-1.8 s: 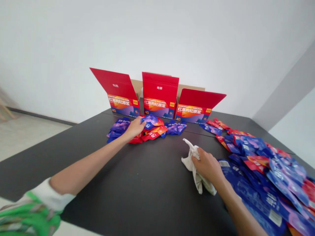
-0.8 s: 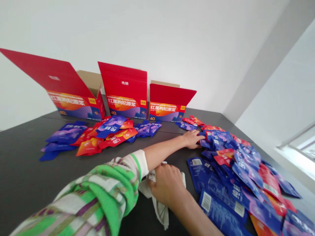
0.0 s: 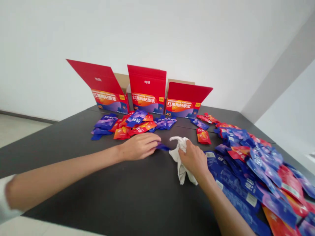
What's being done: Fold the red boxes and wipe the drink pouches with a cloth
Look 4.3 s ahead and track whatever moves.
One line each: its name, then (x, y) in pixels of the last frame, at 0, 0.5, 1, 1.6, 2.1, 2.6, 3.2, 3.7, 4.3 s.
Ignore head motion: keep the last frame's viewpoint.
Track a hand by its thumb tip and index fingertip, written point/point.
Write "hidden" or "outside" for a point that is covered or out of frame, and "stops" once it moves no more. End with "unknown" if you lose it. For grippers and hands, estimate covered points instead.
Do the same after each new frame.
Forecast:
white cloth: (181, 157) (175, 153) (162, 155) (164, 153) (176, 150) (166, 152) (165, 151) (170, 147) (161, 162)
blue drink pouch: (161, 147) (154, 163) (150, 162) (153, 152) (160, 156) (154, 160) (155, 160) (157, 155) (157, 166)
left hand: (157, 149)/(163, 149) (151, 178)/(160, 149) (152, 175)/(156, 147) (149, 170)/(152, 154) (159, 165)/(161, 148) (154, 162)/(155, 160) (154, 162)/(152, 163) (155, 157)/(153, 160) (151, 172)/(155, 174)
right hand: (182, 149)/(185, 147) (175, 152)/(177, 149) (164, 154)/(168, 152) (161, 157)/(164, 152) (174, 149)/(176, 148) (166, 154)/(170, 150) (165, 155)/(168, 151) (171, 150)/(176, 147) (164, 158)/(168, 153)

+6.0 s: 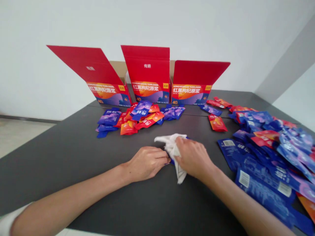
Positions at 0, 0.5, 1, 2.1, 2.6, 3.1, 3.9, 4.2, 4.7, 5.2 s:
white cloth: (174, 151) (188, 139) (198, 140) (191, 146) (200, 164) (180, 149) (174, 149) (173, 150) (172, 155) (181, 143)
blue drink pouch: (172, 157) (176, 150) (148, 106) (152, 110) stops
red drink pouch: (217, 123) (217, 123) (217, 123) (217, 121) (188, 142) (167, 155) (166, 156) (165, 156) (163, 157) (168, 153)
left hand: (168, 163)/(171, 163) (167, 162)/(172, 162) (140, 100)/(141, 103) (221, 129)/(218, 124) (178, 144)/(183, 143) (172, 165)/(173, 144) (172, 163)/(173, 147) (172, 164)/(173, 149) (172, 164)/(174, 149) (172, 165)/(173, 146)
right hand: (181, 150)/(182, 143) (191, 140)/(193, 136) (198, 138)/(201, 136) (193, 143)/(195, 137) (198, 161)/(197, 159) (181, 149)/(184, 143) (178, 150)/(179, 144) (177, 151)/(179, 144) (178, 152)/(180, 145) (181, 149)/(183, 143)

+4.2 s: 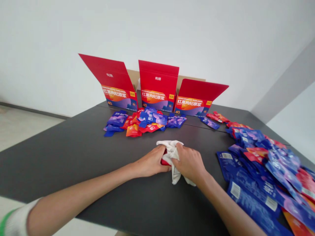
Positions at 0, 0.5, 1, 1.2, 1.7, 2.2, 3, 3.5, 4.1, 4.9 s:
white cloth: (172, 156) (172, 161) (180, 150) (176, 154) (169, 161) (181, 150) (177, 154) (201, 145) (195, 147) (184, 157)
red drink pouch: (165, 161) (164, 161) (169, 158) (168, 159) (165, 160) (170, 157) (167, 159) (166, 155) (140, 114) (136, 117)
left hand: (171, 169)/(173, 155) (171, 169)/(174, 155) (171, 169)/(173, 153) (170, 170)/(174, 155) (170, 170)/(174, 156) (171, 170)/(172, 153) (170, 170)/(172, 154) (164, 163)/(162, 152) (139, 117)/(132, 108) (205, 126)/(209, 118)
right hand: (176, 157)/(178, 151) (177, 158)/(179, 152) (180, 156)/(182, 151) (179, 156)/(181, 151) (177, 159)/(178, 153) (180, 155)/(182, 151) (179, 155)/(182, 150) (202, 140)/(205, 143) (196, 145)/(199, 145) (188, 157)/(189, 151)

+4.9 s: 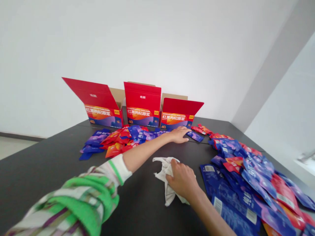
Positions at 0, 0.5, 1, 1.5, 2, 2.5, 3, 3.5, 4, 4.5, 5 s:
white cloth: (167, 176) (169, 176) (182, 189) (176, 169) (153, 174) (149, 177) (161, 176) (152, 197) (178, 186) (179, 178) (155, 190)
blue drink pouch: (194, 136) (195, 139) (164, 162) (148, 182) (142, 184) (141, 182) (148, 186) (142, 191) (157, 194) (153, 194) (156, 196)
left hand: (189, 140)/(191, 132) (198, 144)/(197, 137) (167, 175)/(164, 155) (140, 198)/(138, 178) (142, 191)/(143, 176) (141, 191)/(144, 175) (142, 179)/(143, 175) (143, 179)/(143, 184) (154, 180)/(157, 167) (147, 218)/(164, 196) (145, 213)/(156, 208)
right hand: (171, 175)/(172, 168) (171, 175)/(172, 168) (181, 180)/(180, 177) (174, 166)/(177, 165) (155, 176)/(158, 170) (152, 179)/(155, 172) (160, 175)/(161, 170) (158, 191)/(158, 182) (176, 180)/(178, 180) (177, 175)/(180, 173) (159, 188)/(161, 181)

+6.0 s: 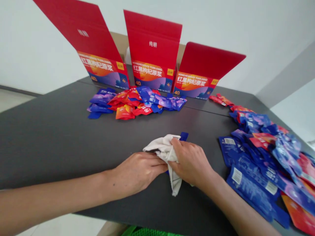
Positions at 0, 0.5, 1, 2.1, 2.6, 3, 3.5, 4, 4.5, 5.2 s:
white cloth: (167, 154) (179, 149) (173, 165) (183, 144) (174, 149) (203, 128) (175, 143) (165, 152) (184, 142) (174, 148)
blue drink pouch: (173, 157) (174, 160) (177, 146) (173, 155) (170, 159) (166, 133) (167, 152) (159, 160) (168, 152) (162, 155)
left hand: (163, 172)/(172, 171) (162, 171)/(173, 169) (161, 169)/(167, 169) (160, 168)/(173, 165) (162, 168)/(174, 165) (155, 135)/(158, 132) (159, 155)/(157, 165) (158, 156)/(155, 165) (156, 156)/(156, 164) (154, 157)/(153, 164)
right hand: (175, 154)/(176, 145) (181, 155)/(182, 146) (182, 165)/(179, 156) (185, 147)/(187, 140) (180, 149)/(181, 141) (206, 123)/(205, 123) (177, 146)/(181, 139) (175, 150)/(179, 143) (181, 148)/(185, 143) (179, 152)/(181, 146)

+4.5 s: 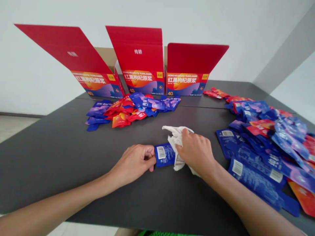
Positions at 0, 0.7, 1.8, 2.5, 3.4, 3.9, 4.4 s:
white cloth: (178, 142) (168, 149) (168, 156) (187, 144) (179, 149) (181, 154) (195, 149)
blue drink pouch: (166, 155) (160, 158) (160, 159) (133, 98) (138, 98) stops
blue drink pouch: (238, 126) (238, 126) (238, 126) (238, 126) (242, 125) (236, 121) (177, 119)
left hand: (152, 160)/(152, 168) (150, 162)/(149, 169) (152, 161)/(151, 168) (129, 97)/(134, 100) (245, 136)/(249, 123) (225, 122)/(226, 119) (168, 113)/(167, 116)
right hand: (176, 149)/(179, 143) (174, 153)/(175, 147) (172, 156)/(175, 148) (191, 140)/(190, 135) (180, 151)/(185, 139) (182, 151)/(185, 138) (199, 144)/(197, 139)

